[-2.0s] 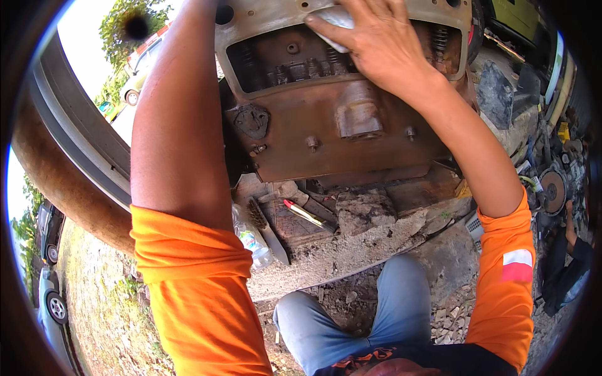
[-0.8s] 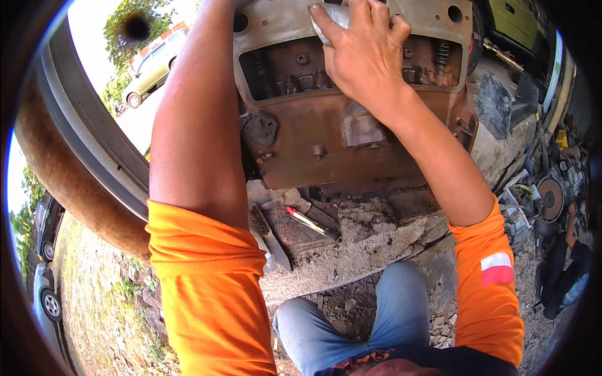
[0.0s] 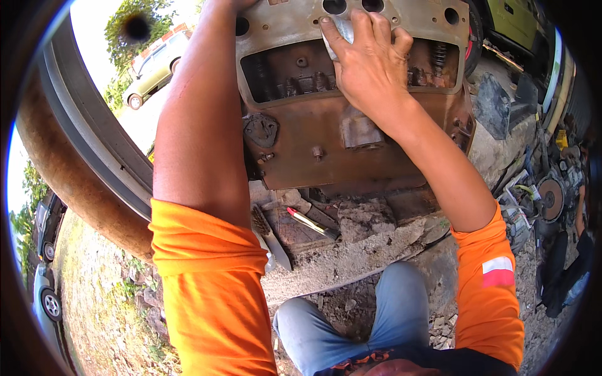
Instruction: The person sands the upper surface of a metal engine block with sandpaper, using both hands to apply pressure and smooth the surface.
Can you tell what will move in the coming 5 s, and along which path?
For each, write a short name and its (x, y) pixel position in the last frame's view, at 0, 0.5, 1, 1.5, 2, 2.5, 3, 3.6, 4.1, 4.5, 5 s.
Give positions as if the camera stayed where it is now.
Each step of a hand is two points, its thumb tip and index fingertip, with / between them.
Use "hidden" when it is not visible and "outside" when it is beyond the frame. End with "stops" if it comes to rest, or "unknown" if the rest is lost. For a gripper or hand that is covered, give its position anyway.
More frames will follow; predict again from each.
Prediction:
white sandpaper with blue print: (342, 33) (324, 9) (332, 19) outside (338, 8) (353, 14) (364, 13) (370, 2) outside outside (368, 7)
right hand: (334, 43)/(326, 14) (330, 29)/(322, 3) (331, 34)/(321, 6) (325, 18)/outside (332, 25)/outside (343, 35)/(340, 1) (364, 28)/outside (357, 27)/outside (359, 10)/outside (363, 9)/outside (362, 31)/outside

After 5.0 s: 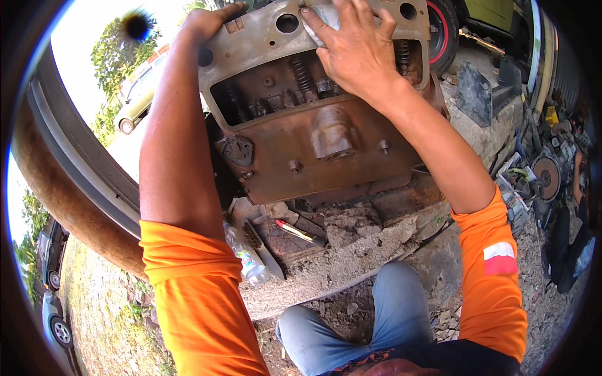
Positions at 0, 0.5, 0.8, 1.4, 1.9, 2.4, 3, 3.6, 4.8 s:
white sandpaper with blue print: (324, 20) (327, 42) (331, 29) (350, 25) (362, 21) (369, 18) (315, 32) (284, 44) (368, 9)
left hand: (230, 9)/(230, 13) (233, 8)/(227, 16) (234, 8)/(223, 22) (233, 8)/(224, 19) (226, 11)/(227, 13) (221, 13)/(226, 11) (241, 6)/(224, 24) (244, 3)/(218, 22) (231, 9)/(228, 13)
right hand: (320, 44)/(312, 6) (331, 68)/(313, 31) (334, 61)/(319, 23) (349, 59)/(336, 20) (346, 55)/(345, 15) (351, 50)/(348, 12) (311, 59)/(301, 19) (289, 69)/(271, 33) (341, 30)/outside

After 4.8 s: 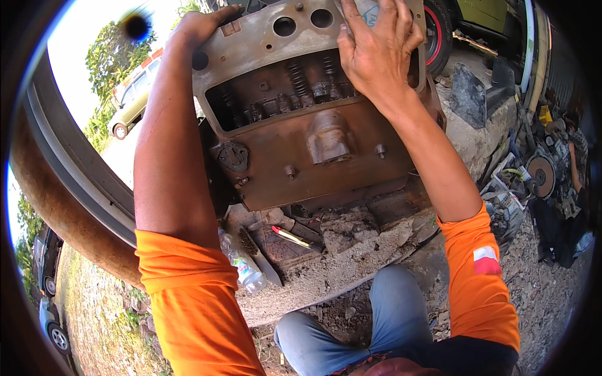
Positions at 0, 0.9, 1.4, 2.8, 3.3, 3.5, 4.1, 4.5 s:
white sandpaper with blue print: (367, 13) (365, 44) (418, 48) (381, 56) (391, 48) (375, 45) (338, 56) (422, 42)
left hand: (227, 12)/(224, 16) (236, 10)/(220, 24) (231, 12)/(214, 30) (236, 12)/(224, 25) (236, 11)/(228, 21) (233, 12)/(229, 18) (237, 10)/(227, 21) (224, 14)/(216, 25)
right hand: (339, 33)/outside (345, 79)/(345, 42) (394, 65)/(398, 37) (361, 81)/(370, 47) (357, 75)/(375, 43) (358, 74)/(368, 42) (326, 82)/(336, 47) (402, 63)/(420, 37)

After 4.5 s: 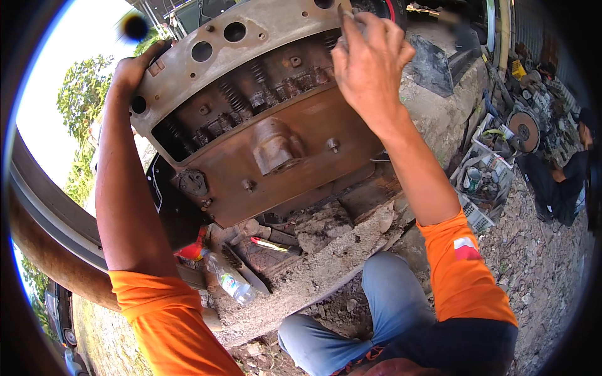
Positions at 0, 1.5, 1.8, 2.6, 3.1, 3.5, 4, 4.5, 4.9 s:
white sandpaper with blue print: (350, 23) (378, 53) (363, 83) (352, 82) (362, 76) (343, 82) (355, 76) (356, 76) (363, 74)
folded tan sandpaper: hidden hidden hidden hidden hidden hidden (177, 151) (204, 144) (207, 147)
left hand: (159, 47)/(156, 58) (160, 47)/(154, 57) (141, 56)/(140, 69) (152, 51)/(146, 60) (146, 52)/(132, 56) (121, 55)/(108, 61) (177, 153)/(172, 150) (200, 147)/(187, 140) (208, 151)/(196, 149)
right hand: (334, 51)/(345, 19) (353, 74)/(361, 42) (350, 104)/(349, 72) (343, 105)/(335, 77) (351, 101)/(347, 70) (341, 106)/(331, 76) (346, 97)/(341, 68) (346, 99)/(340, 71) (355, 95)/(345, 70)

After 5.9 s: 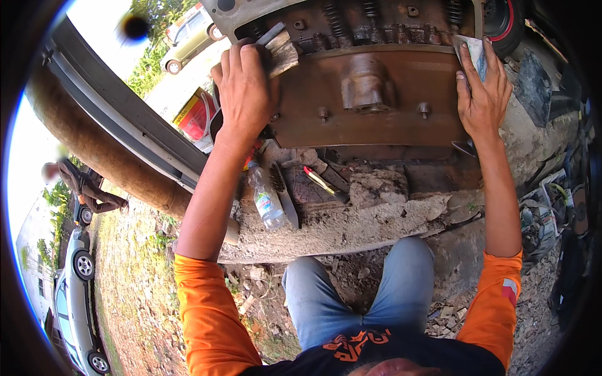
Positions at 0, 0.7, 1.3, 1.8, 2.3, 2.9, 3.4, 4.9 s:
white sandpaper with blue print: (472, 55) (473, 56) (474, 55) (473, 55) (470, 56) (469, 56) (478, 58) (486, 57)
folded tan sandpaper: (278, 52) (297, 71) (292, 59) (313, 52) (335, 48) (356, 42) (390, 37) (413, 40)
left hand: (269, 75)/(261, 50) (298, 90)/(287, 63) (288, 69)/(287, 53) (317, 56)/(306, 47) (341, 54)/(325, 40) (360, 48)/(344, 34) (391, 43)/(376, 26) (412, 48)/(396, 28)
right hand: (463, 73)/(460, 43) (463, 74)/(461, 44) (465, 74)/(461, 44) (463, 74)/(461, 45) (460, 76)/(458, 45) (459, 76)/(457, 45) (466, 75)/(467, 47) (476, 78)/(482, 52)

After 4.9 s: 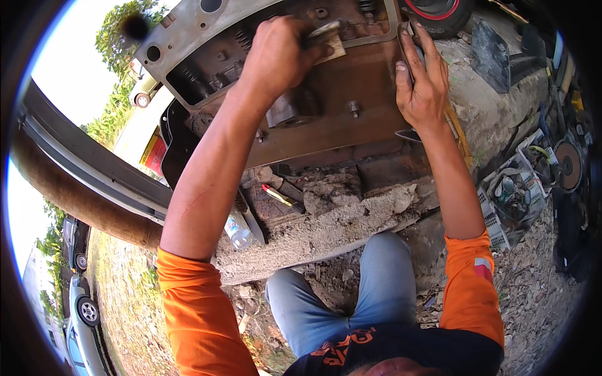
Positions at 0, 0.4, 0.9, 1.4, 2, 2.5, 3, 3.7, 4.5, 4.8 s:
folded tan sandpaper: (325, 42) (227, 70) (219, 89) (194, 96) (203, 94) (251, 64) (201, 97) (209, 92) (280, 55) (317, 42)
left hand: (325, 50)/(307, 35) (231, 75)/(216, 71) (221, 93)/(207, 89) (195, 103)/(184, 95) (206, 101)/(194, 92) (242, 77)/(230, 65) (206, 103)/(194, 94) (213, 95)/(201, 91) (281, 63)/(264, 54) (318, 52)/(299, 37)

